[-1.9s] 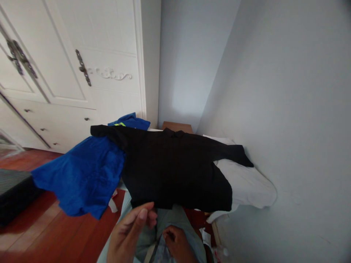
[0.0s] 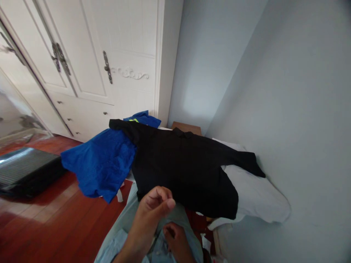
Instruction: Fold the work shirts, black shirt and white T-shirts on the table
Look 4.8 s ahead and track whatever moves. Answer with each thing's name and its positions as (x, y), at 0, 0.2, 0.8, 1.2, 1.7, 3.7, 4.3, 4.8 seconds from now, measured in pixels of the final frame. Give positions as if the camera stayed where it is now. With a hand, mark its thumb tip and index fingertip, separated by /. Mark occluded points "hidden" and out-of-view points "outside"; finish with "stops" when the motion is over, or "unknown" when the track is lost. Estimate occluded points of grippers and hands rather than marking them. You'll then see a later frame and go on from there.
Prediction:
black collared shirt: (179, 168) (179, 168) (179, 168) (179, 168) (177, 167) hidden (175, 182) (178, 178)
left hand: (172, 199)/(165, 204) (140, 186)/(141, 190) (131, 205)/(133, 210) (128, 206)/(131, 208) (148, 190)/(144, 184) unknown
right hand: (161, 227)/(161, 234) (163, 226)/(162, 231) (163, 226)/(162, 231) (168, 222)/(166, 226) (211, 223)/(217, 223) unknown

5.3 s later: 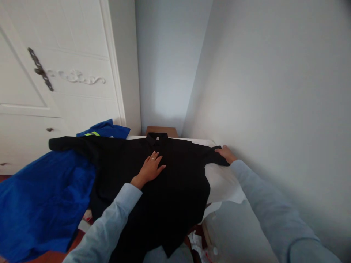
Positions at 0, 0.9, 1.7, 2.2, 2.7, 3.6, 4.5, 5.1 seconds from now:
left hand: (164, 165)/(162, 157) (164, 166)/(162, 159) (164, 165)/(162, 159) (164, 165)/(162, 159) (164, 166)/(162, 159) (158, 158)/(157, 148) (160, 168)/(166, 165) (162, 167)/(166, 166)

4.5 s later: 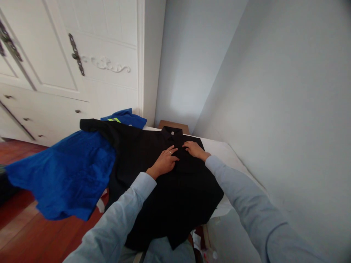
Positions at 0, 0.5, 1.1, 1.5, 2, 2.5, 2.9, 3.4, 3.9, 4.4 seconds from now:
left hand: (173, 162)/(179, 161) (175, 162)/(179, 161) (179, 158)/(177, 156) (181, 160)/(179, 159) (181, 160)/(180, 157) (182, 164)/(182, 164) (182, 166)/(182, 166) (181, 166)/(182, 165) (179, 162)/(179, 164) (178, 162)/(179, 164)
right hand: (187, 149)/(182, 148) (195, 142)/(192, 141) (187, 150)/(184, 148) (184, 149)/(181, 147) (204, 165)/(202, 158) (208, 150)/(203, 147) (205, 145)/(200, 145) (204, 143)/(199, 143) (201, 142)/(198, 139) (195, 145)/(196, 142)

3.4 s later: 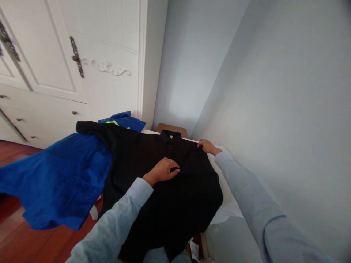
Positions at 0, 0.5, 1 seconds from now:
right hand: (203, 148)/(198, 147) (200, 146)/(197, 143) (193, 149)/(195, 146)

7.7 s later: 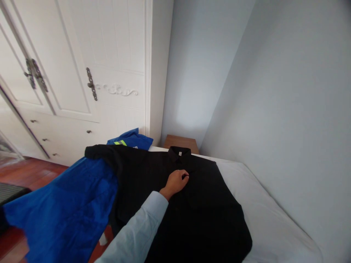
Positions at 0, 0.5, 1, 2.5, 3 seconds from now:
black collared shirt: (175, 210) (175, 210) (175, 210) (177, 214) (184, 233)
left hand: (187, 177)/(189, 177) (188, 173)/(189, 174) (185, 174)/(186, 171) (100, 145)/(95, 151) (162, 180)/(166, 166)

